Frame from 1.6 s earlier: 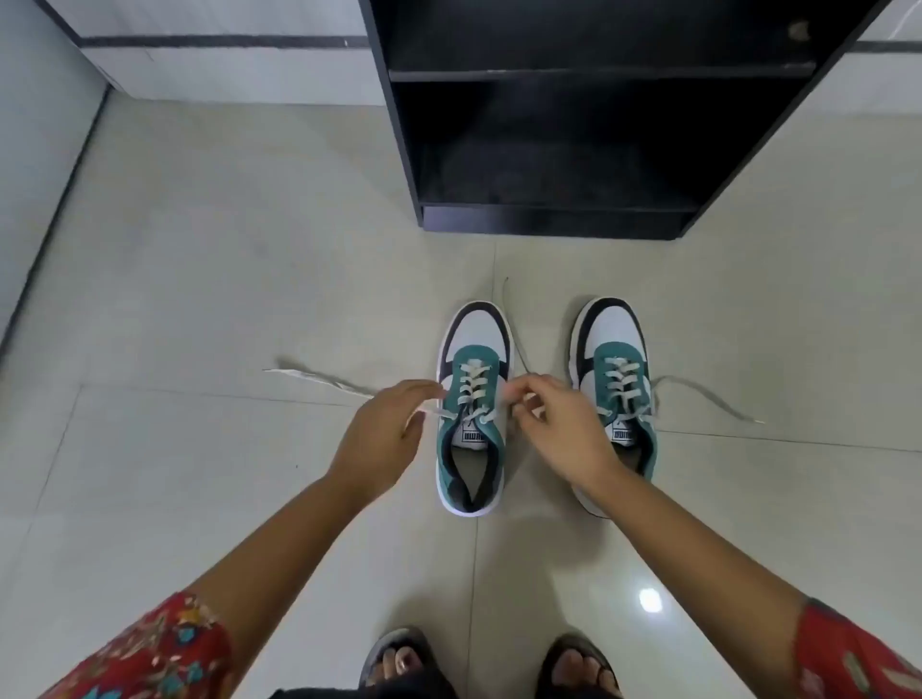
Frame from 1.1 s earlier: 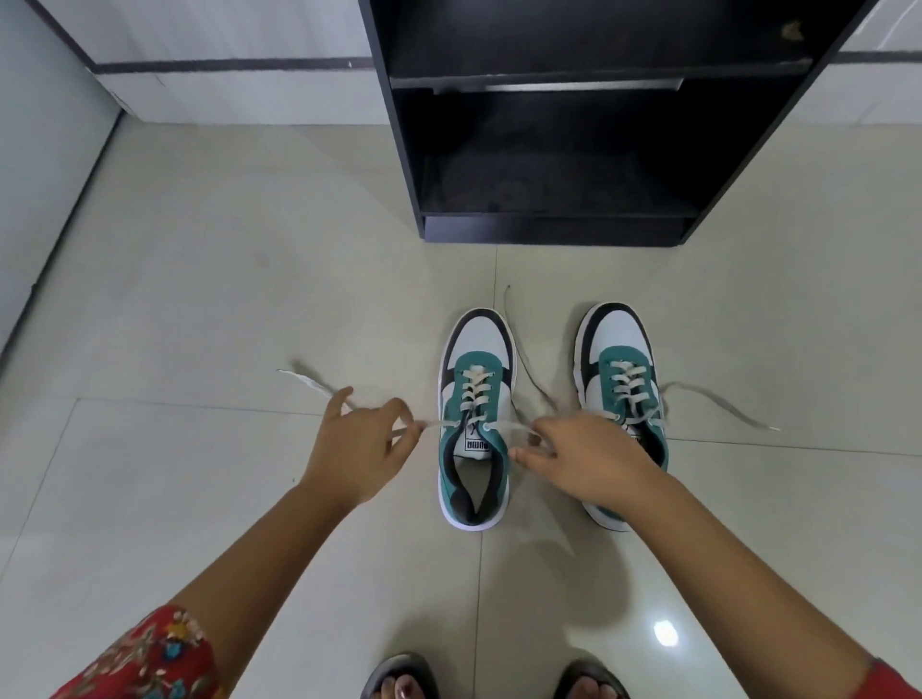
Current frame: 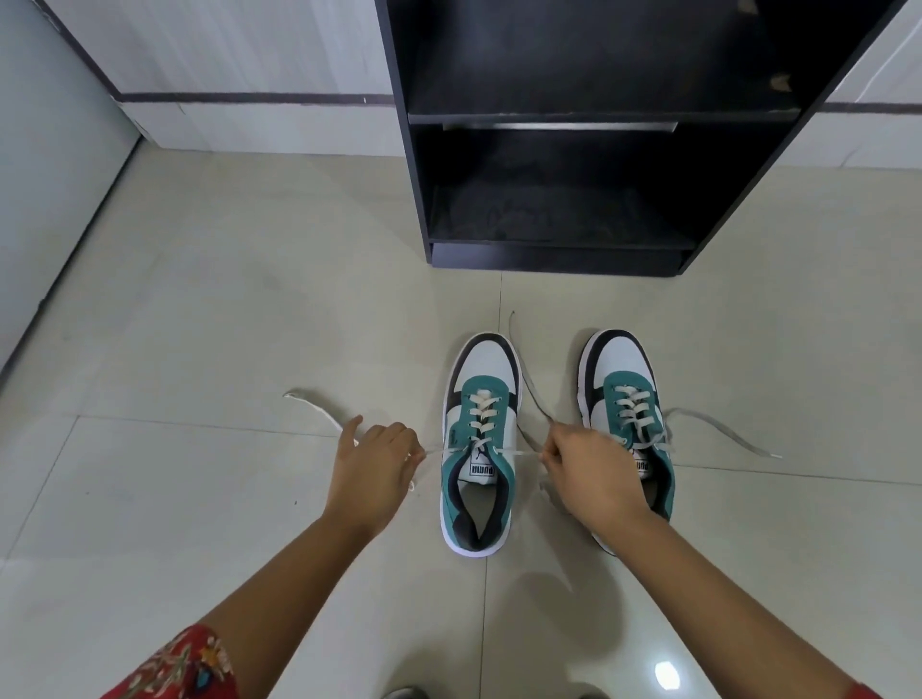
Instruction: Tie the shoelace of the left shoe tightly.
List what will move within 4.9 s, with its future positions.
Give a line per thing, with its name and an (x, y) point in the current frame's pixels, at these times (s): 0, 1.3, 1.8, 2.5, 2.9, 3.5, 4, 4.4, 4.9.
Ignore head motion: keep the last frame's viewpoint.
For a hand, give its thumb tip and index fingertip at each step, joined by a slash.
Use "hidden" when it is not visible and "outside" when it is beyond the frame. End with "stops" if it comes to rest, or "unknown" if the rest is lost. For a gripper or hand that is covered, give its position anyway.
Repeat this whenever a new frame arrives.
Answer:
left hand: (416, 449)/(415, 457) (453, 406)/(443, 436) (472, 415)/(465, 439) (385, 453)/(395, 417) (460, 442)/(465, 427) (451, 450)/(459, 432) (444, 448)/(449, 452) (431, 449)/(435, 458) (440, 411)/(468, 418)
right hand: (546, 444)/(550, 450) (480, 460)/(480, 456) (468, 451)/(470, 457) (564, 475)/(567, 464) (495, 452)/(512, 464) (490, 469)/(506, 454) (507, 458)/(517, 476) (510, 460)/(515, 479) (503, 422)/(484, 431)

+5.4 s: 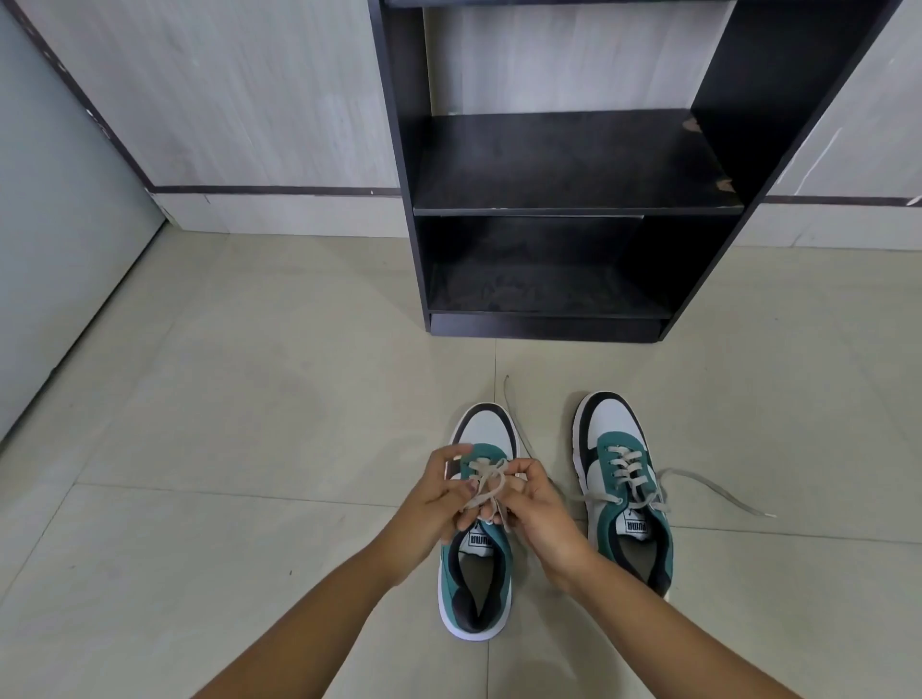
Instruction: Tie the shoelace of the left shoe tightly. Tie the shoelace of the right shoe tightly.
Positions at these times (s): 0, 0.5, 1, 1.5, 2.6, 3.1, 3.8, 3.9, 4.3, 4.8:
left hand: (473, 480)/(483, 451) (471, 464)/(473, 486) (447, 499)/(481, 472) (465, 480)/(477, 501) (427, 485)/(431, 500) (421, 486)/(434, 501) (401, 472)/(401, 493) (394, 489)/(388, 486) (556, 479)/(560, 488) (604, 495)/(601, 499)
right hand: (489, 487)/(498, 476) (484, 489)/(483, 480) (476, 477)/(472, 484) (475, 499)/(480, 518) (539, 508)/(554, 522) (549, 510)/(551, 521) (510, 528)/(530, 525) (510, 528)/(524, 521) (676, 484)/(670, 489) (660, 512)/(658, 512)

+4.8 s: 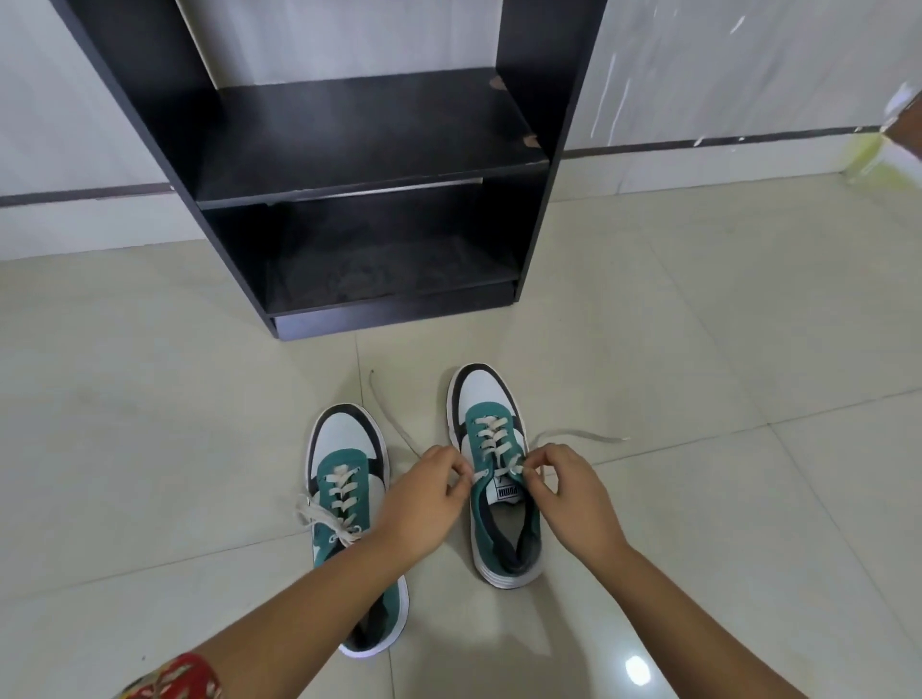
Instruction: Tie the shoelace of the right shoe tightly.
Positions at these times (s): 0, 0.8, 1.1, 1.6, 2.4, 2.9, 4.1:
left hand: (471, 470)/(470, 474) (419, 459)/(409, 476) (410, 460)/(399, 477) (473, 451)/(466, 491) (490, 444)/(478, 434) (494, 461)/(492, 452) (465, 443)/(496, 430)
right hand: (526, 470)/(524, 471) (569, 476)/(575, 492) (575, 480)/(583, 497) (534, 460)/(543, 505) (516, 456)/(512, 465) (515, 485)/(506, 487) (514, 471)/(490, 456)

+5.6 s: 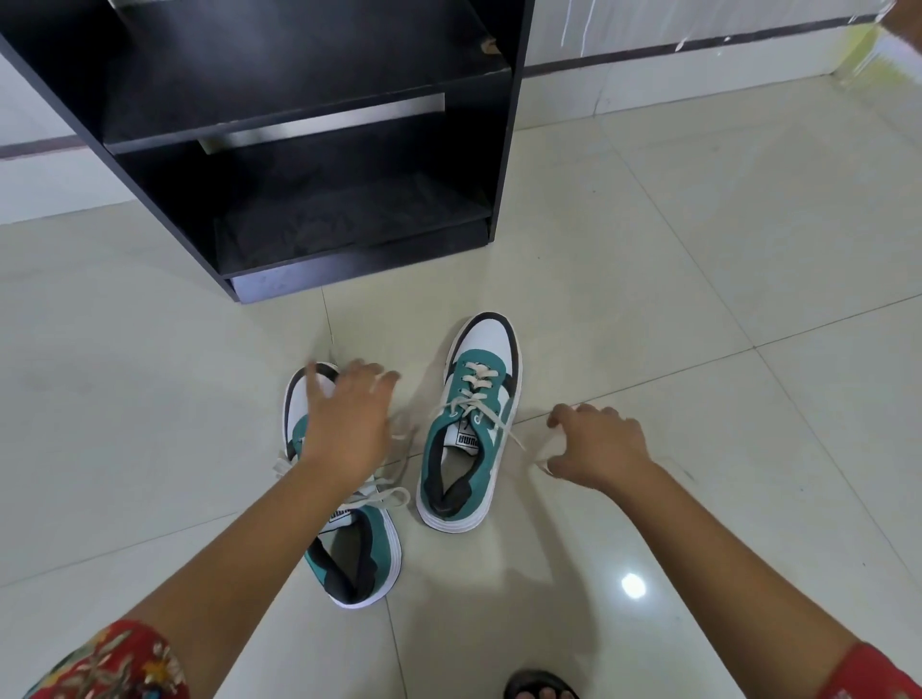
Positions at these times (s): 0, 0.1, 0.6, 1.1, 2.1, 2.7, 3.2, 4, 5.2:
left hand: (386, 418)/(394, 384) (429, 420)/(454, 386) (422, 432)/(417, 430) (451, 425)/(452, 418) (438, 428)/(439, 426) (452, 383)/(478, 379) (460, 392)/(463, 396) (449, 401)/(454, 396) (427, 396)/(433, 405)
right hand: (551, 453)/(550, 427) (512, 423)/(508, 409) (509, 436)/(523, 446) (478, 422)/(492, 381) (499, 424)/(511, 441) (486, 387)/(460, 381) (474, 402)/(467, 391) (491, 363)/(480, 395) (527, 421)/(518, 425)

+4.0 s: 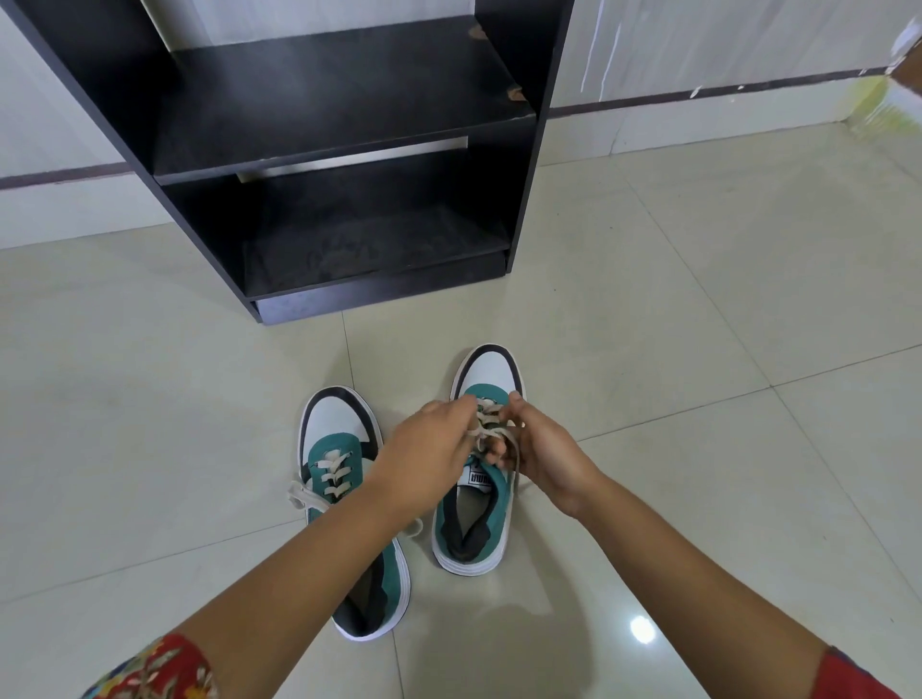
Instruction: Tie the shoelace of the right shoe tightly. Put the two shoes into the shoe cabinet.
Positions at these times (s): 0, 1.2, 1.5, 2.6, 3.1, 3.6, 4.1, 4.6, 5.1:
white and teal sneaker (left foot): (349, 512) (349, 512) (349, 512) (349, 512) (349, 512) (349, 512) (348, 502) (153, 325) outside
white and teal sneaker (right foot): (478, 460) (485, 461) (482, 461) (484, 461) (464, 469) (467, 473) (443, 476) (442, 239) outside
left hand: (465, 431)/(471, 426) (443, 424)/(449, 434) (455, 431)/(455, 450) (450, 431)/(436, 443) (426, 472)/(426, 456) (345, 513)/(348, 502) (375, 607)/(336, 618) (10, 572)/outside unknown
right hand: (508, 393)/(497, 426) (543, 454)/(534, 458) (540, 448)/(543, 462) (544, 446)/(561, 463) (510, 496)/(513, 454) (468, 573)/(480, 522) (467, 544)/(478, 523) (491, 428)/(556, 442) outside

